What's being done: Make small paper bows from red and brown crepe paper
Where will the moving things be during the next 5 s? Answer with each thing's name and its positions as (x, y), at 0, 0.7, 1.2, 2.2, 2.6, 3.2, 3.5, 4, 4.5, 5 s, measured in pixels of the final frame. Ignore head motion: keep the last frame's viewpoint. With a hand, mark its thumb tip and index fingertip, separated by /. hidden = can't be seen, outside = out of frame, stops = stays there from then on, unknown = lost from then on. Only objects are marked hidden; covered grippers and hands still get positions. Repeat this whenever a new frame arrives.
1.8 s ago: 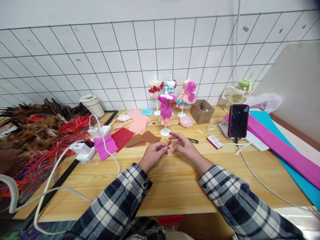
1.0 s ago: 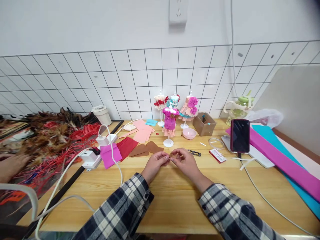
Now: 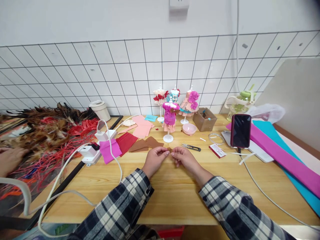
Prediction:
right hand: (171, 154)/(173, 154) (168, 164)/(168, 144) (172, 154)/(172, 155) (192, 149)/(193, 148) (175, 152)/(175, 153) (171, 153)/(172, 156) stops

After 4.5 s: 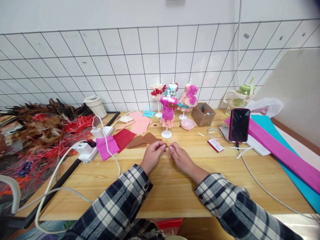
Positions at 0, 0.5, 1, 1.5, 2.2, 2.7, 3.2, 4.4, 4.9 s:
small brown crepe paper piece: (167, 145) (167, 146) (167, 147) (166, 153) (169, 149) (169, 148) (166, 144) (167, 146) (168, 147)
black thread snips: hidden hidden (169, 149) (176, 154) (179, 145) (179, 144) (170, 148) hidden hidden
left hand: (166, 146)/(166, 148) (168, 148)/(168, 150) (167, 147)/(168, 149) (173, 154)/(176, 153) (169, 150)/(169, 151) (169, 150)/(170, 149) (167, 146)/(166, 147) (168, 150)/(167, 150) (168, 150)/(167, 151)

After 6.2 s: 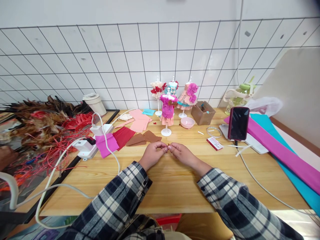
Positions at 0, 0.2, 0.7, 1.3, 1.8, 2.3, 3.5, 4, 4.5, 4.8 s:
left hand: (168, 149)/(168, 149) (168, 148)/(168, 149) (168, 148)/(168, 147) (169, 148)/(167, 140) (170, 148)/(169, 147) (169, 147)/(167, 147) (167, 144)/(166, 145) stops
right hand: (168, 147)/(170, 153) (168, 146)/(170, 153) (171, 144)/(172, 150) (171, 146)/(169, 145) (171, 147)/(170, 147) (171, 146)/(170, 147) (169, 147)/(170, 149) (170, 148)/(170, 149) (169, 147)/(169, 147) (170, 145)/(171, 146)

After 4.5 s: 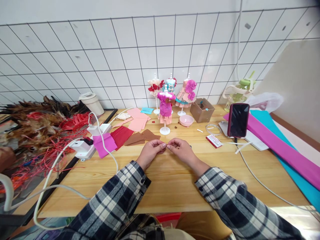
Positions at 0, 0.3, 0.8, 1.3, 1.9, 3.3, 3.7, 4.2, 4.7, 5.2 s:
left hand: (166, 145)/(164, 146) (166, 144)/(165, 143) (168, 146)/(165, 148) (169, 147)/(166, 148) (169, 151)/(166, 152) (170, 152)/(167, 152) (169, 149)/(167, 145) (168, 148)/(166, 149) (164, 145)/(166, 142) (167, 148)/(166, 143)
right hand: (167, 146)/(168, 146) (168, 144)/(170, 145) (166, 147)/(167, 147) (166, 147)/(169, 148) (168, 148)/(169, 148) (168, 146)/(168, 146) (172, 141)/(172, 141) (170, 142)/(169, 139) (168, 146)/(170, 146) (168, 146)/(168, 145)

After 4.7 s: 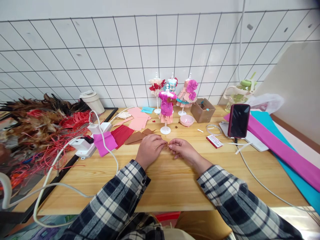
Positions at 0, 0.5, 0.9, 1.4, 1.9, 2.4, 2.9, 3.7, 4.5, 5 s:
black thread snips: (190, 146) (190, 146) (190, 146) hidden hidden hidden (180, 143) (179, 143) (177, 141) (169, 143)
left hand: (164, 145)/(167, 142) (168, 147)/(167, 142) (167, 146)/(164, 145) (169, 147)/(163, 136) (169, 152)/(166, 133) (166, 145)/(168, 144) (165, 142)/(164, 142) (169, 146)/(169, 149) (169, 148)/(168, 148) (166, 142)/(165, 143)
right hand: (168, 145)/(170, 145) (169, 145)/(169, 144) (169, 147)/(168, 146) (169, 145)/(167, 141) (168, 150)/(165, 150) (172, 142)/(169, 138) (183, 144)/(181, 143) (169, 147)/(169, 146) (171, 143)/(171, 144) (168, 146)/(169, 150)

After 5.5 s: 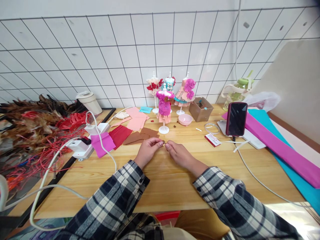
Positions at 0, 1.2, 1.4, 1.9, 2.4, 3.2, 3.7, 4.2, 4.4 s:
right hand: (166, 146)/(168, 152) (165, 145)/(170, 152) (165, 145)/(170, 153) (165, 144)/(170, 153) (174, 142)/(174, 137) (168, 144)/(169, 146) stops

